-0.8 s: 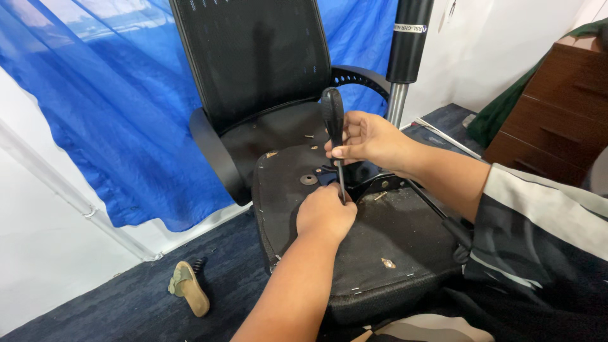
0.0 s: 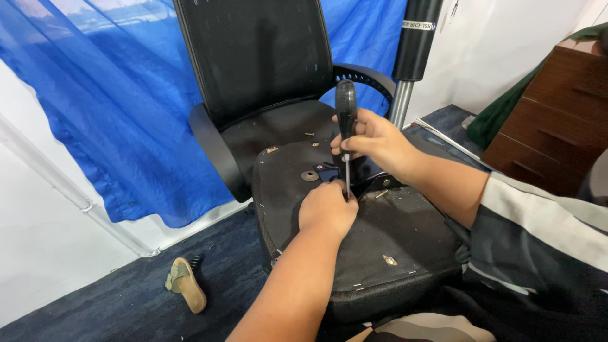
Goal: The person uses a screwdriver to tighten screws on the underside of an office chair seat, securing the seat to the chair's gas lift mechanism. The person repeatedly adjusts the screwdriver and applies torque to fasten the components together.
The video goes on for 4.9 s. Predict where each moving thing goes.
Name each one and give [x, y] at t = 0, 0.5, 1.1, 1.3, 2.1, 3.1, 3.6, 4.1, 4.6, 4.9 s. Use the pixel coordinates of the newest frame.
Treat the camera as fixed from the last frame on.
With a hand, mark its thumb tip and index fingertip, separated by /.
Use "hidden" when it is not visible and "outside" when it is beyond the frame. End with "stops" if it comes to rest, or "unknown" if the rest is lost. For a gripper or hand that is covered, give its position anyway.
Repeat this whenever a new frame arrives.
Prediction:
black-handled screwdriver: [347, 136] [342, 137] [342, 137] [343, 137] [365, 139] [357, 136] [359, 132] [348, 138] [377, 130] [376, 135]
left hand: [352, 196]/[345, 197] [351, 195]/[345, 197] [353, 195]/[346, 198] [358, 194]/[349, 198] [378, 215]/[374, 205] [349, 196]/[333, 178] [339, 192]/[335, 194] [341, 190]/[335, 194] [382, 222]/[370, 202] [414, 238]/[386, 199]
right hand: [346, 144]/[335, 119] [340, 146]/[333, 127] [338, 152]/[330, 126] [340, 146]/[332, 122] [355, 108]/[352, 103] [357, 108]/[361, 92] [360, 106]/[368, 91] [358, 114]/[374, 70] [365, 100]/[366, 63] [363, 102]/[365, 68]

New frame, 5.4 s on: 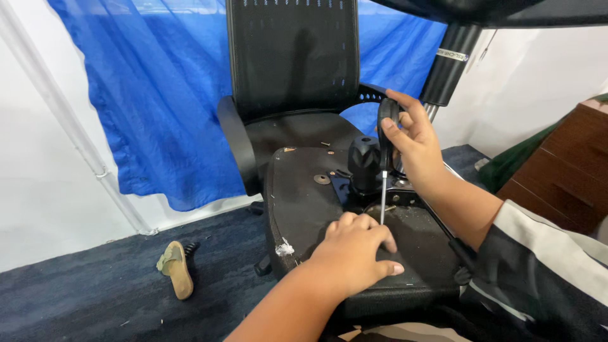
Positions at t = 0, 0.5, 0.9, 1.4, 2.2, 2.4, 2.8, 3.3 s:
black-handled screwdriver: [387, 158] [375, 179] [387, 179] [393, 180] [396, 181] [398, 181] [393, 181] [392, 184]
left hand: [398, 275]/[391, 253] [392, 273]/[371, 240] [391, 272]/[383, 257] [396, 272]/[390, 257] [397, 272]/[395, 261] [398, 270]/[393, 260] [397, 267]/[393, 258] [400, 236]/[389, 241]
right hand: [385, 122]/[389, 93] [373, 141]/[371, 115] [389, 136]/[388, 108] [394, 139]/[391, 108] [406, 136]/[398, 111] [408, 134]/[401, 111] [398, 132]/[393, 111] [394, 126]/[394, 116]

